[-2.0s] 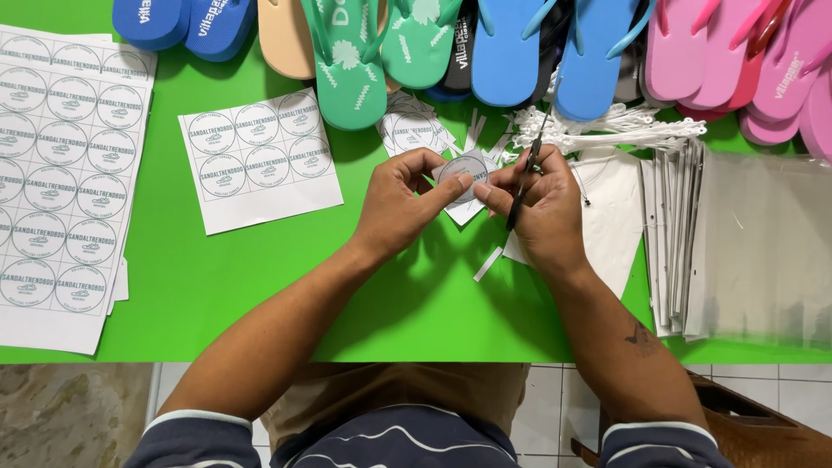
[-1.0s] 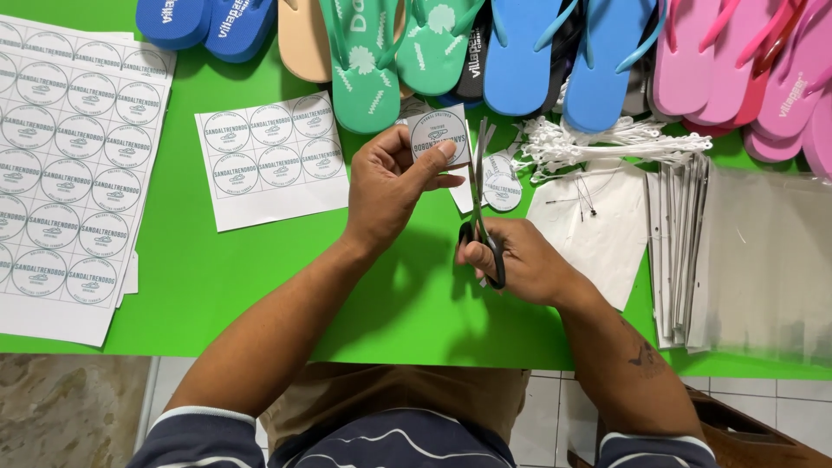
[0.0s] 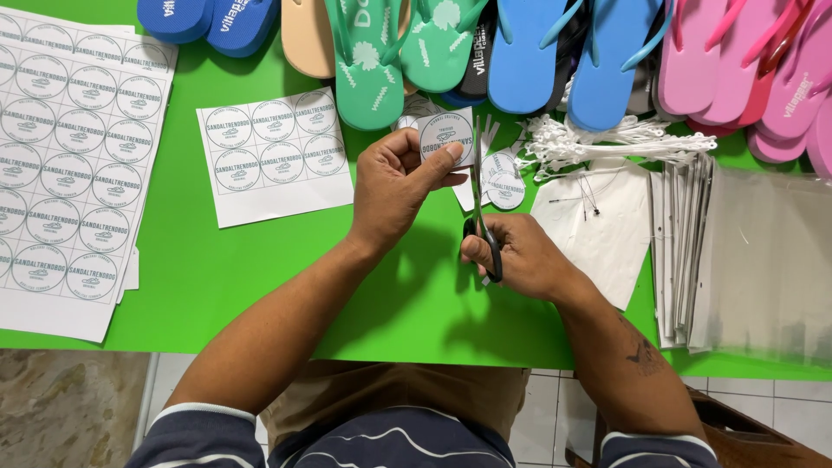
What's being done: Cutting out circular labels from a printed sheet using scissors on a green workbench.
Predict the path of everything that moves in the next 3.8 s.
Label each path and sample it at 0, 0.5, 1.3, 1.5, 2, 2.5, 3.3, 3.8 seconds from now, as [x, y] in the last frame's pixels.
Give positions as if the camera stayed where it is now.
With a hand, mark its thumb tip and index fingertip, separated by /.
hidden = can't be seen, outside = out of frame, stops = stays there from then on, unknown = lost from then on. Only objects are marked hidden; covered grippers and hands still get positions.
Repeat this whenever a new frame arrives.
left hand: [452, 149]/[441, 160] [452, 148]/[440, 159] [454, 142]/[445, 149] [443, 131]/[439, 145] stops

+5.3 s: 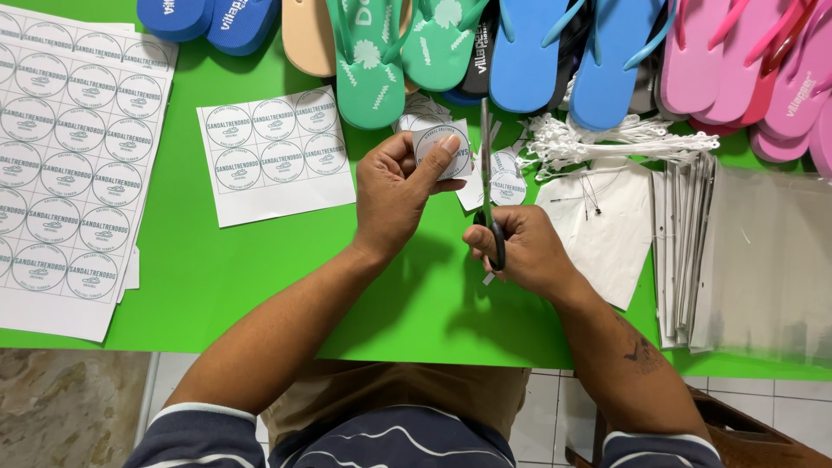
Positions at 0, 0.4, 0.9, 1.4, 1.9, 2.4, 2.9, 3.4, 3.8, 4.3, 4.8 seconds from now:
black-handled scissors: [487, 186] [599, 180] [590, 182] [500, 191] [481, 201] [479, 199] [480, 198] [479, 195] [479, 194] [471, 195] [471, 195]
single round-logo paper label: [442, 149] [476, 193] [477, 176] [444, 135] [446, 137] [447, 139] [448, 139] [445, 138] [443, 137] [433, 143] [433, 144]
left hand: [452, 140]/[447, 152] [490, 191]/[478, 195] [493, 185]/[481, 185] [451, 143]/[440, 155] [454, 145]/[443, 159] [454, 147]/[446, 156] [454, 147]/[444, 156] [451, 146]/[441, 157] [451, 144]/[441, 156] [447, 132]/[441, 147] [446, 132]/[440, 145]
right hand: [465, 229]/[476, 255] [507, 191]/[539, 169] [497, 189]/[532, 171] [480, 222]/[462, 239] [461, 239]/[468, 260] [461, 238]/[472, 261] [462, 238]/[472, 261] [459, 236]/[472, 262] stops

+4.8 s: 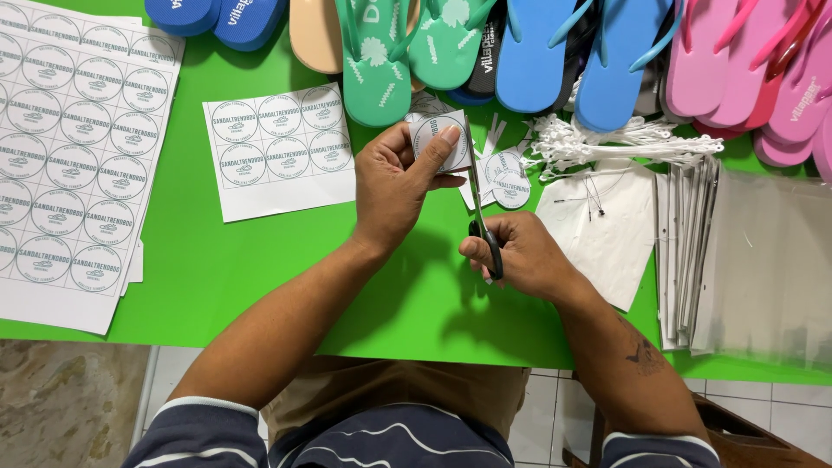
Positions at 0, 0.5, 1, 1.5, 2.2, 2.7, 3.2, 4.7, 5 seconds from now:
black-handled scissors: [476, 194] [477, 193] [480, 193] [500, 184] [621, 165] [613, 155] [632, 153] [621, 153] [620, 152]
single round-logo paper label: [439, 142] [441, 142] [444, 144] [448, 147] [506, 178] [504, 175] [505, 173] [438, 131] [441, 129]
left hand: [453, 131]/[446, 144] [454, 136]/[447, 146] [457, 137]/[449, 150] [461, 138]/[453, 150] [494, 190]/[498, 186] [483, 175]/[478, 175] [483, 174]/[477, 175] [438, 161]/[438, 140] [455, 153]/[443, 147]
right hand: [458, 237]/[477, 265] [459, 238]/[477, 266] [460, 238]/[478, 264] [469, 224]/[480, 251] [534, 171]/[569, 164] [527, 164]/[568, 155] [554, 150]/[578, 150] [540, 152]/[571, 151] [540, 152]/[570, 151]

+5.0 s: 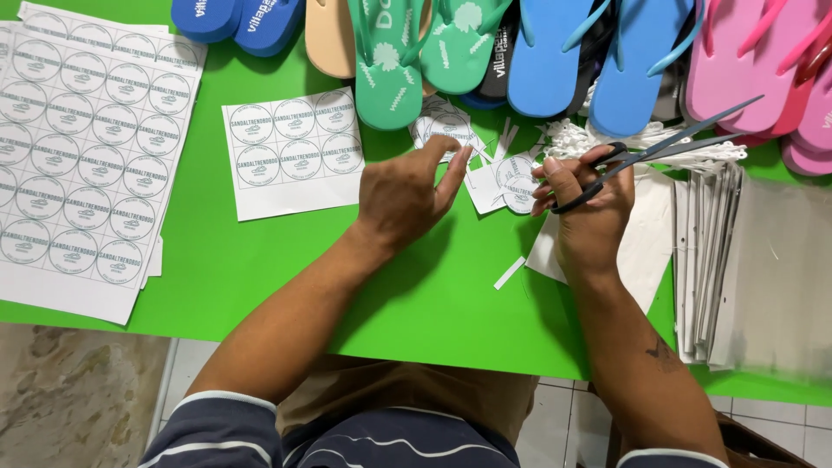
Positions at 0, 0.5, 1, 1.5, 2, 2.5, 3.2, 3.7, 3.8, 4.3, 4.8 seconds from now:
black-handled scissors: [634, 157] [628, 157] [626, 157] [612, 158] [636, 175] [647, 166] [632, 162] [510, 204] [500, 203] stops
small sheet with six printed labels: [294, 153] [296, 154] [295, 169] [355, 235] [502, 92] [519, 134] [485, 96] [396, 41] [402, 43] [406, 55] [463, 86]
left hand: [464, 156]/[453, 151] [305, 78]/[308, 73] [309, 92]/[309, 94] [397, 179]/[391, 183] [423, 120]/[408, 122] [502, 186]/[494, 184] [474, 151]/[469, 149] [422, 103]/[405, 91] [427, 105]/[411, 92] [429, 114]/[415, 88] [473, 156]/[464, 134]
right hand: [551, 157]/[583, 156] [547, 164]/[582, 165] [546, 165]/[578, 166] [536, 166]/[567, 161] [561, 165]/[583, 159] [552, 159]/[593, 137] [550, 165]/[587, 148] [500, 240]/[466, 246] [484, 240]/[471, 261] [476, 248]/[475, 266] [469, 246]/[483, 266]

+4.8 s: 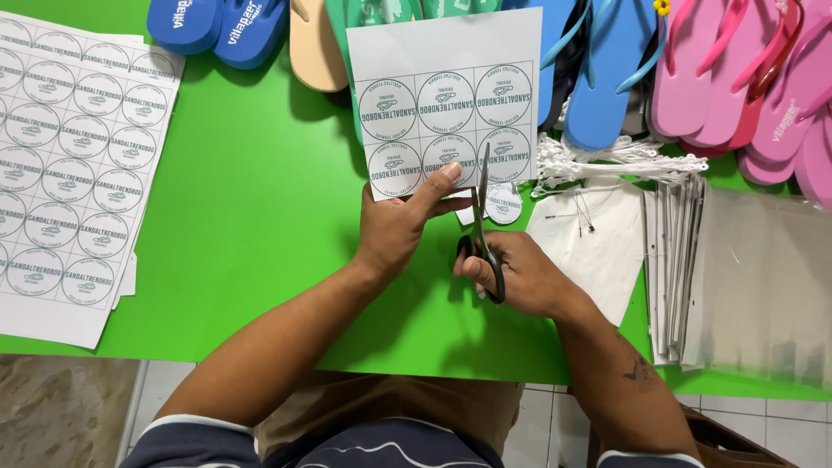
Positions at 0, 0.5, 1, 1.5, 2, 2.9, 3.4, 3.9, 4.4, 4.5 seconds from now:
small sheet with six printed labels: [447, 103] [446, 104] [448, 107] [447, 106] [442, 102] [440, 99] [427, 105] [432, 113] [435, 118] [438, 119]
left hand: [458, 170]/[449, 149] [458, 165]/[446, 144] [461, 168]/[447, 144] [458, 167]/[447, 143] [453, 166]/[443, 143] [457, 165]/[440, 142] [445, 128]/[414, 117] [448, 144]/[420, 124] [450, 151]/[426, 133] [450, 152]/[425, 134]

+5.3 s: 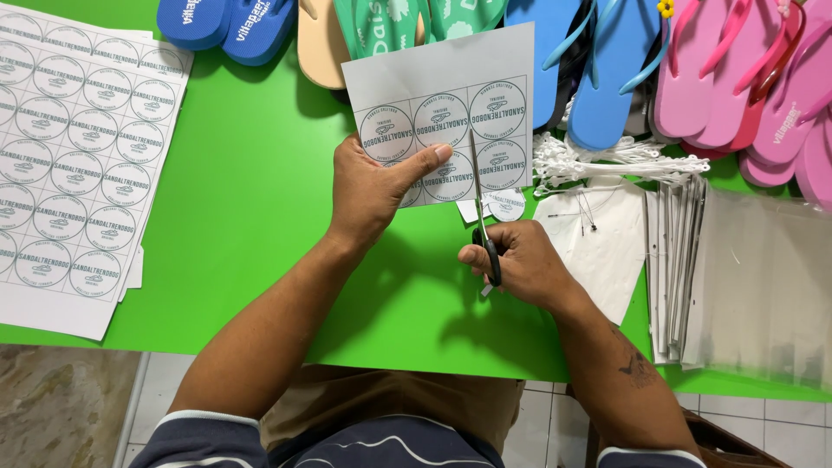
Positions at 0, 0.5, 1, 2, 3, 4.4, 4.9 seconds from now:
black-handled scissors: [478, 204] [482, 203] [481, 202] [484, 199] [489, 196] [491, 191] [492, 189]
small sheet with six printed labels: [442, 117] [449, 123] [447, 122] [452, 132] [461, 142] [467, 152] [469, 154]
left hand: [453, 147]/[430, 130] [464, 154]/[441, 138] [463, 153]/[441, 138] [468, 161]/[448, 146] [475, 173]/[458, 152] [477, 180]/[460, 164] [481, 184]/[461, 169]
right hand: [457, 248]/[476, 272] [458, 245]/[477, 269] [459, 245]/[477, 271] [461, 242]/[477, 267] [463, 237]/[478, 263] [465, 232]/[480, 258] [465, 227]/[480, 256]

